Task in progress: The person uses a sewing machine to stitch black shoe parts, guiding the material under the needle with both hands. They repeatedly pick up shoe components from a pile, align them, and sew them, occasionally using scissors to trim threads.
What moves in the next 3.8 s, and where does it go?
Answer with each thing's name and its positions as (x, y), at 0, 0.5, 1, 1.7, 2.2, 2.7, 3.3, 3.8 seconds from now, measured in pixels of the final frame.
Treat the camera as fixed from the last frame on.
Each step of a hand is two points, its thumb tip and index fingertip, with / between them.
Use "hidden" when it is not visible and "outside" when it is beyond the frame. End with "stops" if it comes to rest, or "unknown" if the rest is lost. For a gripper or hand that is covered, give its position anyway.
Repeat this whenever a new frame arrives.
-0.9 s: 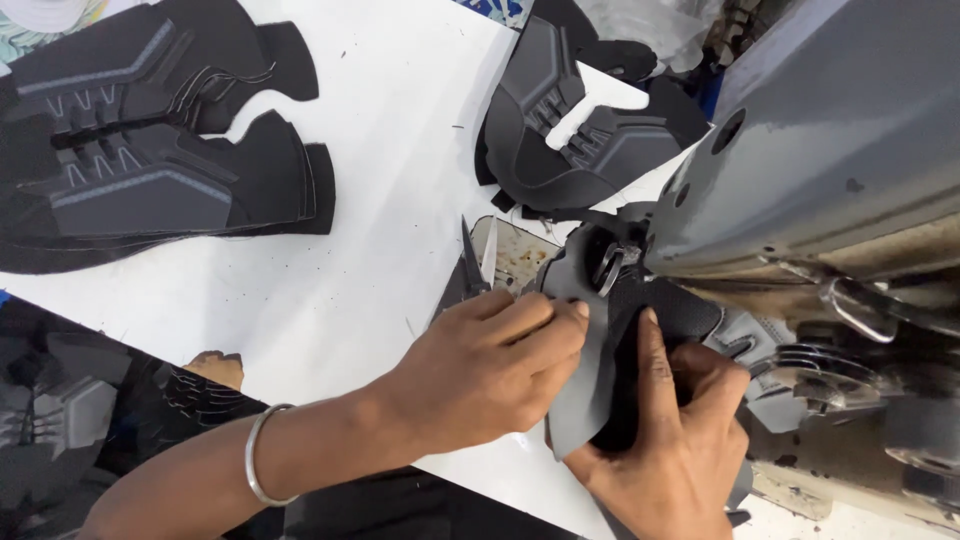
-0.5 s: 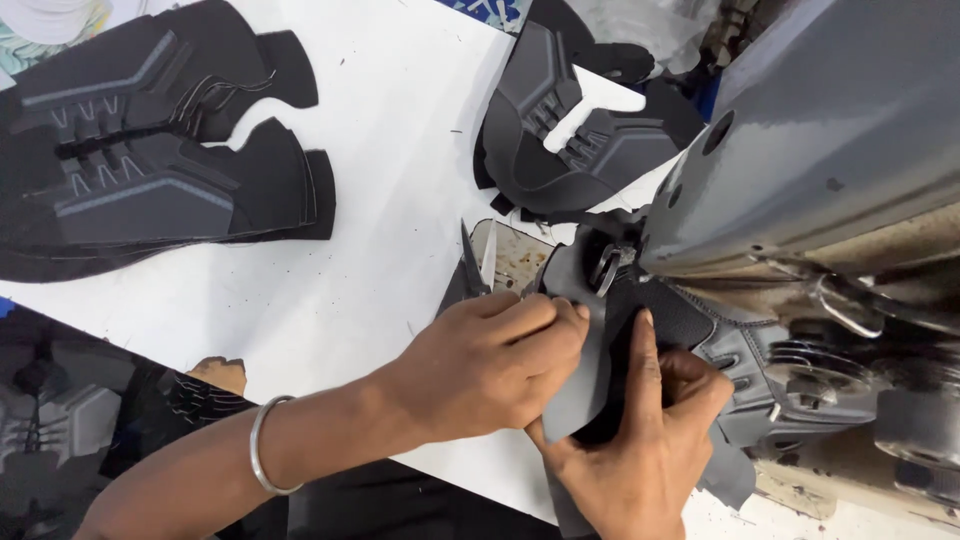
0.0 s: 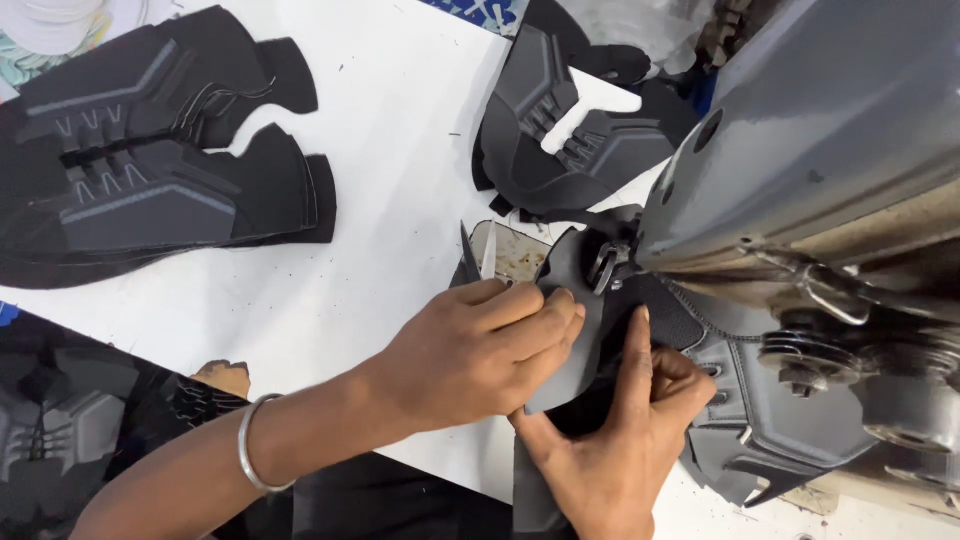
black and grey shoe upper with toe overlay: (675, 363) (650, 368) (670, 357) (652, 357) (658, 303) (650, 285) (632, 185) (611, 166)
left hand: (550, 336)/(568, 312) (509, 311)/(550, 264) (557, 315)/(575, 284) (557, 312)/(573, 286) (577, 276)/(588, 247) (587, 280)/(598, 233) (532, 202)/(513, 138) (513, 145)/(499, 180)
right hand: (511, 401)/(649, 313) (571, 402)/(638, 341) (616, 407)/(651, 363) (607, 405)/(643, 363) (666, 343)/(690, 297) (703, 331)/(720, 283) (751, 350)/(781, 336) (686, 331)/(738, 330)

